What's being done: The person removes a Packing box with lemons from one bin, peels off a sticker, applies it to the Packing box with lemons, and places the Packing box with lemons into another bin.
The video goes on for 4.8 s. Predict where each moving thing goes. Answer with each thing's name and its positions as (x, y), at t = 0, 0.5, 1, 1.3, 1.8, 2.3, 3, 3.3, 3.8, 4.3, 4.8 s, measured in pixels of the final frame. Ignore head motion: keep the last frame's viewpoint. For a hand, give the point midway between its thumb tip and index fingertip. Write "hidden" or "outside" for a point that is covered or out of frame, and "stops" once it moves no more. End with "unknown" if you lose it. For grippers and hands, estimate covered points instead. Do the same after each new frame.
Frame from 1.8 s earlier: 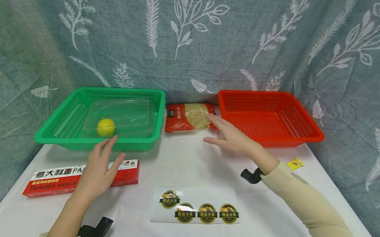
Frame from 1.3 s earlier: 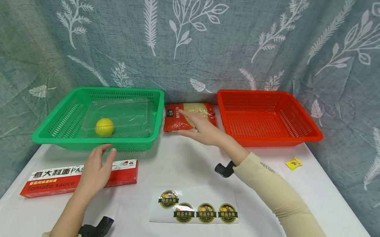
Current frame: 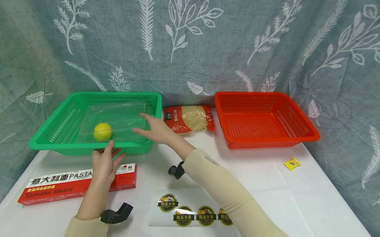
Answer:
clear plastic box with lemon: (114, 122) (114, 122) (114, 122) (112, 122) (110, 122) (108, 121) (110, 119) (111, 117) (113, 113) (117, 104) (134, 104)
right hand: (132, 121) (123, 117) (125, 118) (125, 118) (126, 117) (124, 118) (125, 116) (127, 114) (134, 109) (143, 103) (162, 102)

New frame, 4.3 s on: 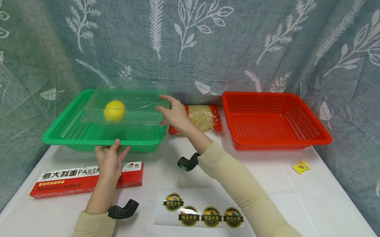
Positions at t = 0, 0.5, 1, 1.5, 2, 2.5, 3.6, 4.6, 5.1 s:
clear plastic box with lemon: (126, 103) (143, 104) (161, 108) (178, 118) (193, 135) (199, 154) (200, 168) (198, 156) (197, 155)
right hand: (151, 102) (170, 101) (187, 105) (204, 116) (220, 134) (226, 153) (224, 166) (219, 154) (217, 152)

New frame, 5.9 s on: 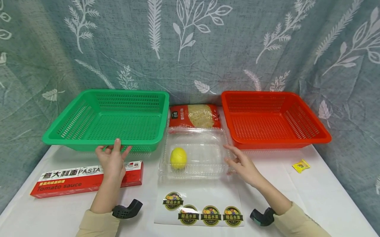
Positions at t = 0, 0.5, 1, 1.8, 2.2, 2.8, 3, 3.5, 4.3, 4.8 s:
left hand: (109, 139) (110, 138) (121, 145) (147, 180) (152, 190) (155, 194) stops
right hand: (215, 152) (215, 152) (219, 152) (222, 162) (214, 169) (192, 193) (186, 196) (174, 197) (167, 194) (166, 195)

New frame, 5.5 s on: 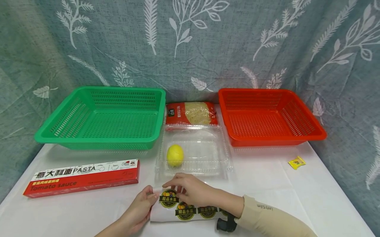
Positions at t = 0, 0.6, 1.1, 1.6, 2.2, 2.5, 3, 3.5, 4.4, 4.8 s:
round black and gold fruit sticker: (169, 198) (173, 196) (181, 191) (187, 188) (190, 182) (192, 179) (193, 167) (193, 153) (194, 143) (193, 143)
left hand: (151, 192) (152, 193) (149, 193) (151, 187) (174, 181) (180, 176) (181, 163) (181, 150) (183, 141) (184, 142)
right hand: (164, 190) (168, 186) (177, 182) (183, 179) (187, 173) (189, 170) (192, 162) (192, 150) (192, 140) (192, 141)

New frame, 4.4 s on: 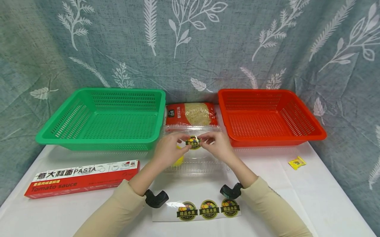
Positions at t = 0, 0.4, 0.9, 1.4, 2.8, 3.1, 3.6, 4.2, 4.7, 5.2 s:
left hand: (183, 142) (184, 143) (184, 143) (183, 143) (166, 142) (163, 143) (157, 149) (157, 149) (159, 145) (159, 143)
right hand: (192, 140) (192, 141) (191, 142) (189, 144) (201, 135) (206, 135) (217, 135) (236, 137) (248, 139) (258, 141)

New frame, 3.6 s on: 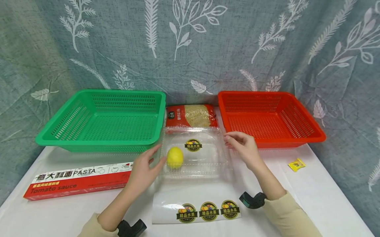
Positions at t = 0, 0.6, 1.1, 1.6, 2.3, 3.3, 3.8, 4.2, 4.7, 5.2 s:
clear plastic box with lemon: (192, 154) (192, 154) (192, 154) (193, 154) (193, 154) (195, 158) (195, 160) (196, 163) (201, 158) (212, 140)
round black and gold fruit sticker: (193, 145) (193, 145) (193, 145) (193, 145) (193, 145) (195, 152) (196, 154) (197, 155) (200, 148) (212, 132)
left hand: (157, 150) (157, 150) (159, 146) (159, 144) (158, 145) (159, 149) (158, 151) (157, 151) (157, 143) (169, 128)
right hand: (217, 136) (235, 138) (248, 141) (257, 143) (266, 142) (271, 136) stops

